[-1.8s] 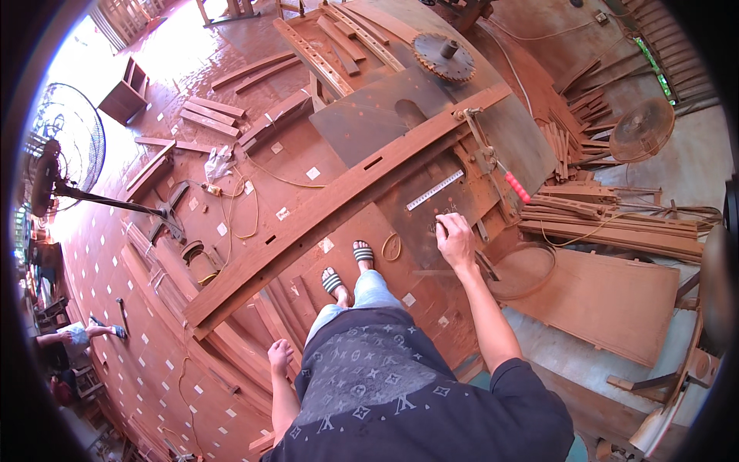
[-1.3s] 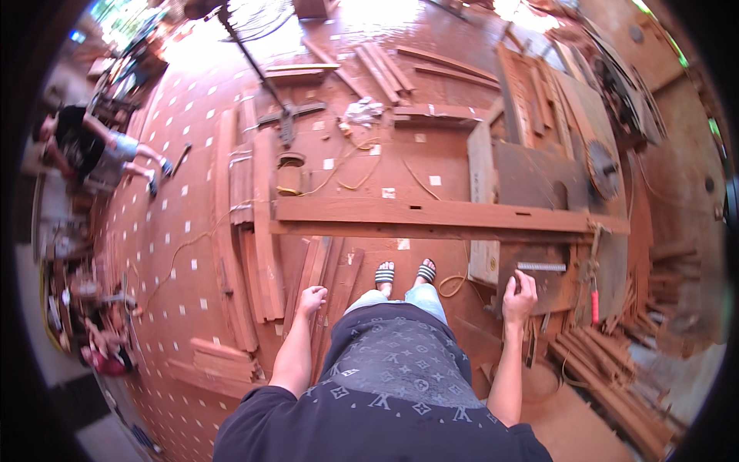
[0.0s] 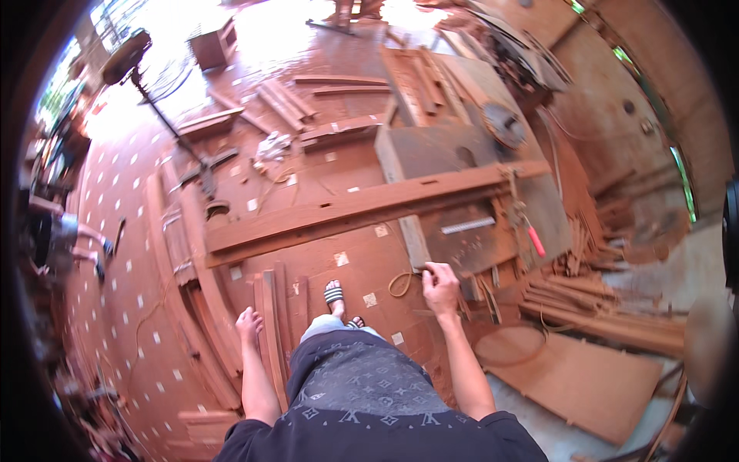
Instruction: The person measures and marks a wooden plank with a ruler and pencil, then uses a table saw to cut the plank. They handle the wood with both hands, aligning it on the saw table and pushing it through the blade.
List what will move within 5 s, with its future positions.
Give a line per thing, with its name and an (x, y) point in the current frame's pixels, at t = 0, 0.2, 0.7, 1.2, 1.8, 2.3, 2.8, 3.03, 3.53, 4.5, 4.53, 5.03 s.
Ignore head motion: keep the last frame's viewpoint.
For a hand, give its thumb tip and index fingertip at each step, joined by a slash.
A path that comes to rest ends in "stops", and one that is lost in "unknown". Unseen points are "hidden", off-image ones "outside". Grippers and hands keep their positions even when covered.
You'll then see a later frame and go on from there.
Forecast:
long wooden plank with mortise slots: (383, 195) (383, 195) (383, 195) (390, 211) (382, 201) (392, 185) (371, 196) (361, 203) (350, 201) (366, 205) (365, 205) (356, 201)
toggle clamp with red handle: (527, 222) (527, 222) (527, 222) (527, 222) (530, 198) (527, 220) stops
left hand: (248, 305)/(252, 307) (228, 295)/(233, 296) (217, 232)/(210, 228) (217, 234)/(220, 236) (205, 227)/(212, 231) (210, 205)/(214, 224) (212, 207)/(215, 225) (200, 212)/(207, 225) (191, 214)/(207, 223) (210, 215)/(216, 229) (213, 213)/(218, 228) (187, 209)/(208, 225)
right hand: (428, 272)/(429, 264) (422, 290)/(422, 282) (554, 250)/(562, 250) (543, 239)/(538, 243) (543, 215)/(541, 227) (511, 239)/(516, 242) (394, 186)/(390, 180) (386, 198)/(380, 184) (386, 190)/(378, 174) stops

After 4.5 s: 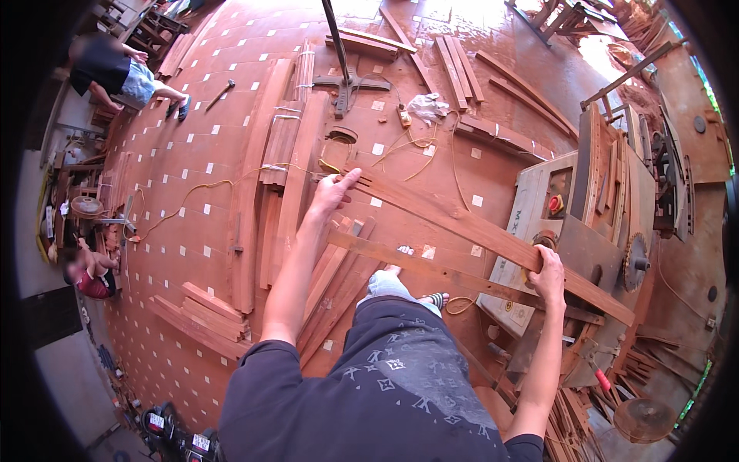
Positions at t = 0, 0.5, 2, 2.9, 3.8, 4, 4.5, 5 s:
long wooden plank with mortise slots: (494, 239) (490, 230) (504, 219) (495, 233) (516, 244) (519, 246) (529, 254) (530, 255)
left hand: (361, 173)/(354, 185) (330, 147)/(343, 173) (357, 138)/(353, 158) (341, 155)/(341, 168) (340, 146)/(337, 158) (346, 145)/(340, 162) (333, 154)/(332, 164) (336, 155)/(334, 166)
right hand: (534, 270)/(538, 248) (534, 265)/(539, 243) (535, 255)/(536, 234) (523, 263)/(535, 245) (515, 255)/(526, 238) (514, 256)/(526, 237) (552, 325)/(547, 334) (555, 327)/(552, 328)

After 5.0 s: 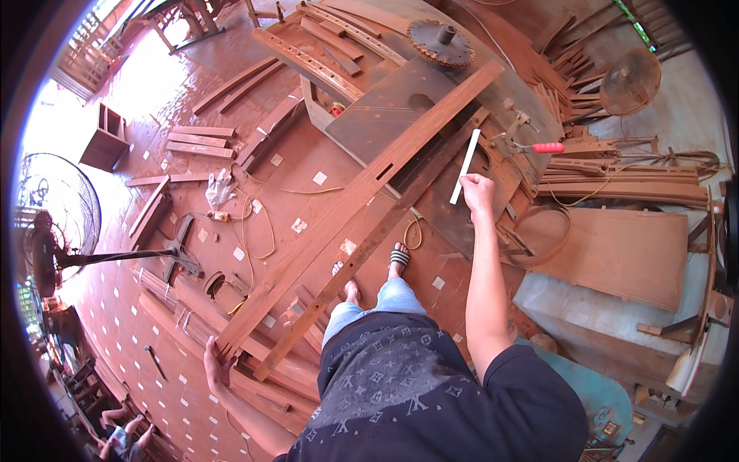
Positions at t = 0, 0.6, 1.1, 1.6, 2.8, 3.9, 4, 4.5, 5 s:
long wooden plank with mortise slots: (352, 196) (357, 217) (354, 213) (346, 226) (348, 236) stops
short metal ruler: (465, 166) (467, 176) (450, 198) (434, 213) stops
left hand: (209, 337)/(220, 338) (208, 351)/(211, 347) (188, 356)/(197, 353) (190, 365)/(196, 357) (194, 373)/(198, 362) (200, 378)/(201, 367) (200, 379)/(202, 368) (199, 373)/(204, 363) (198, 372)/(203, 362)
right hand: (460, 179)/(460, 182) (444, 171)/(440, 172) (430, 188)/(428, 184) (409, 195)/(411, 197) stops

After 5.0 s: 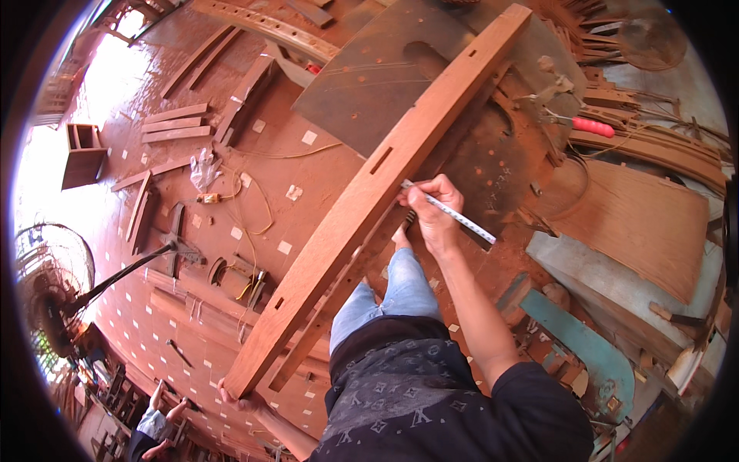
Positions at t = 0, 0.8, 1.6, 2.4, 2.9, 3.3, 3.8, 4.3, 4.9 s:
long wooden plank with mortise slots: (351, 214) (345, 196) (328, 166) (303, 225) (299, 233) (282, 237) (280, 231) (308, 164) (297, 186)
short metal ruler: (449, 210) (496, 172) stops
left hand: (220, 393)/(222, 379) (216, 362)/(234, 365) (221, 332)/(235, 351) (216, 338)/(221, 329) (237, 342)/(209, 336) (224, 343)/(212, 332) (214, 336)/(206, 334) (207, 330)/(204, 326) (209, 328)/(208, 329)
right hand: (409, 188)/(416, 193) (508, 156)/(505, 158) (428, 181)/(427, 156) (358, 174)/(341, 163) (358, 180)/(333, 160) (353, 179)/(333, 155) (340, 175)/(324, 165) (322, 183)/(306, 147) (325, 175)/(311, 143)

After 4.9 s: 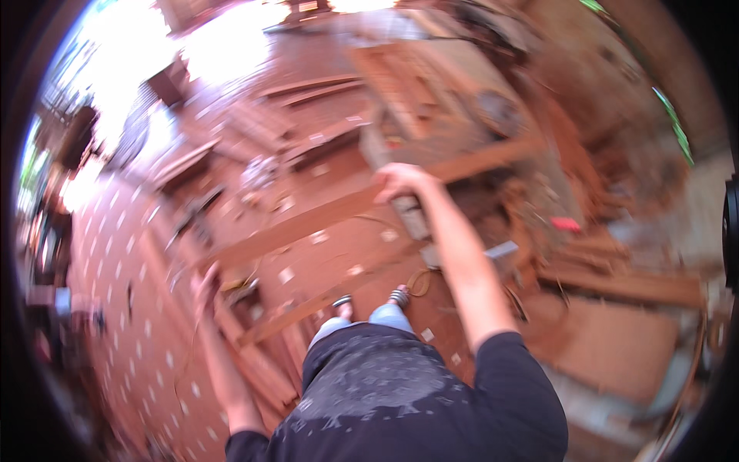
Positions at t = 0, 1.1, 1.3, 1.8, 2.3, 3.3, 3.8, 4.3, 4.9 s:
long wooden plank with mortise slots: (360, 202) (346, 208) (346, 208) (348, 205) (346, 208) (350, 205) (351, 206) (357, 203) (370, 203)
left hand: (216, 263)/(212, 264) (211, 256)/(207, 260) (217, 259)/(208, 259) (216, 256)/(207, 259) (209, 251)/(205, 256) (217, 257)/(207, 256) (215, 255)/(205, 256) (213, 261)/(204, 257) (197, 265)/(196, 260)

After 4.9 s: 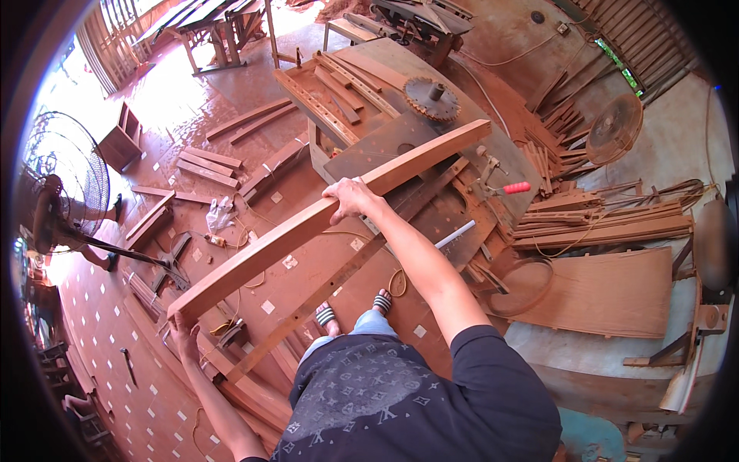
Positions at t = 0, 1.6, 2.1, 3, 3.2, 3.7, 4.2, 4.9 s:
long wooden plank with mortise slots: (320, 216) (336, 229) (349, 209) (352, 220) (350, 219) (340, 232) (328, 251) (369, 220)
left hand: (177, 313)/(175, 309) (212, 301)/(200, 298) (300, 230)/(295, 242) (315, 225)/(325, 252) (308, 241)/(307, 261) (301, 277)/(281, 271) (299, 298)/(272, 290) (308, 306)/(276, 299)
right hand: (334, 224)/(327, 198) (343, 237)/(334, 217) (334, 238)/(327, 220) (334, 242)/(325, 219) (333, 252)/(327, 227) (353, 223)/(355, 194) (368, 234)/(371, 203) (417, 215)/(404, 174)

